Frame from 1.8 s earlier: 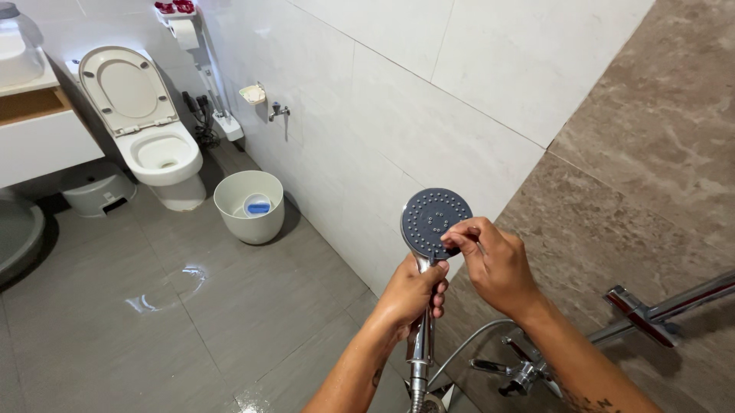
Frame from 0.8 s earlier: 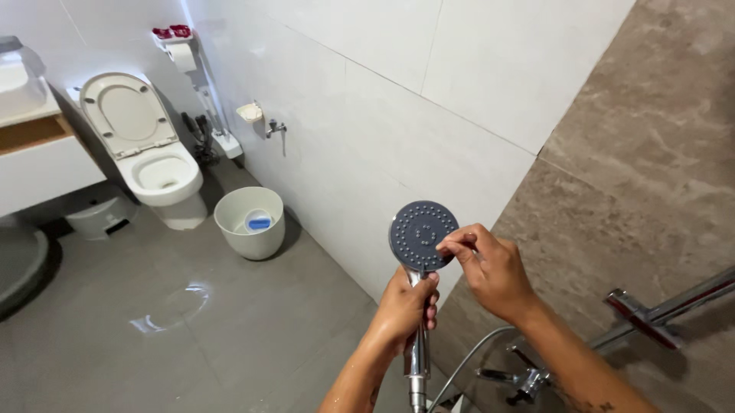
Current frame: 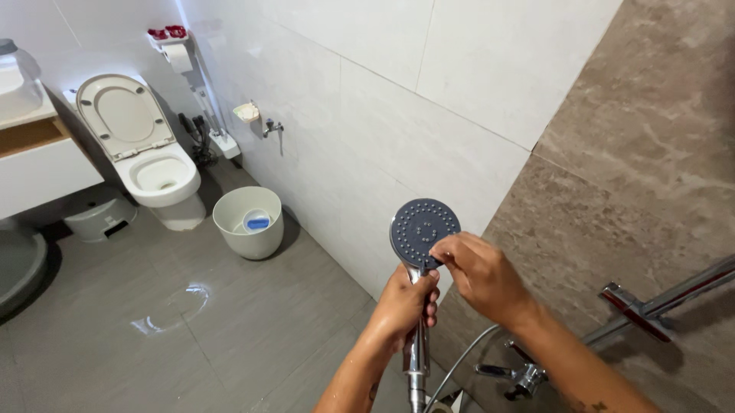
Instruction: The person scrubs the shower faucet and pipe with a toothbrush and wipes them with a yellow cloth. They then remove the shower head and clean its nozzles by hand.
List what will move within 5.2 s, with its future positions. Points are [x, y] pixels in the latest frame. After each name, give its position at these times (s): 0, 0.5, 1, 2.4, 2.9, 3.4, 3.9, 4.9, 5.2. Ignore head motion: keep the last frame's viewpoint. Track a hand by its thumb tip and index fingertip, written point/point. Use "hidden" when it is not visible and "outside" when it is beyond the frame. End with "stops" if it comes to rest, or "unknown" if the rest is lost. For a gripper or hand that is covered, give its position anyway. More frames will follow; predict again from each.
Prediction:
thin metal pin: hidden hidden hidden hidden hidden [456, 247] [491, 219] [465, 232] [465, 233]
right hand: [440, 256]/[442, 252] [459, 240]/[458, 240] [459, 242]/[460, 240] [460, 241]/[462, 240] [453, 251]/[455, 247] [453, 247]/[453, 242] [523, 211]/[520, 211] [465, 233]/[470, 231] [464, 234]/[469, 233]

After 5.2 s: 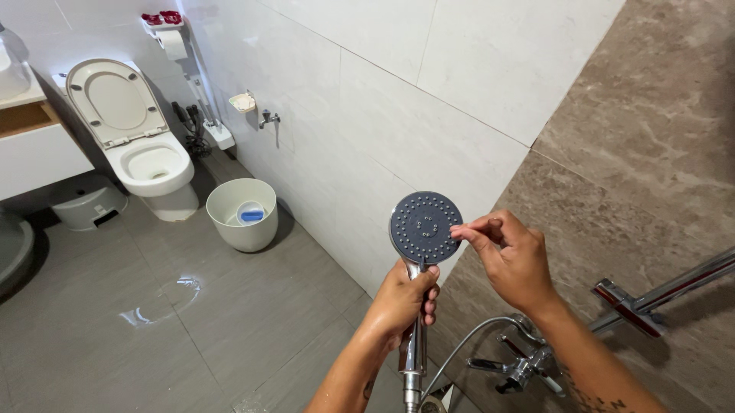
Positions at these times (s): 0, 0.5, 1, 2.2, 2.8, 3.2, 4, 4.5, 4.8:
right hand: [465, 230]/[470, 229] [452, 242]/[457, 237] [472, 228]/[479, 227] [459, 240]/[463, 235] [455, 236]/[464, 231] [465, 230]/[472, 224] [468, 218]/[475, 216] [455, 229]/[465, 224] [461, 222]/[469, 219]

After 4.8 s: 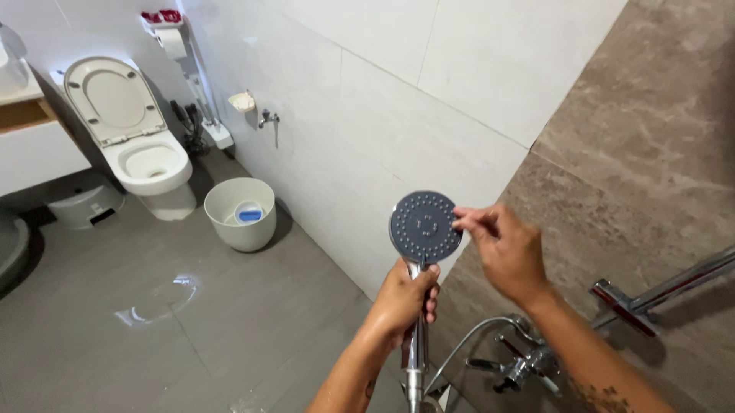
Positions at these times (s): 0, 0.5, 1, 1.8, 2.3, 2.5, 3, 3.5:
right hand: [464, 221]/[472, 217] [475, 208]/[480, 207] [469, 210]/[477, 208] [480, 201]/[484, 202] [470, 206]/[481, 204] [462, 217]/[470, 211] [469, 204]/[475, 204] [471, 200]/[478, 198]

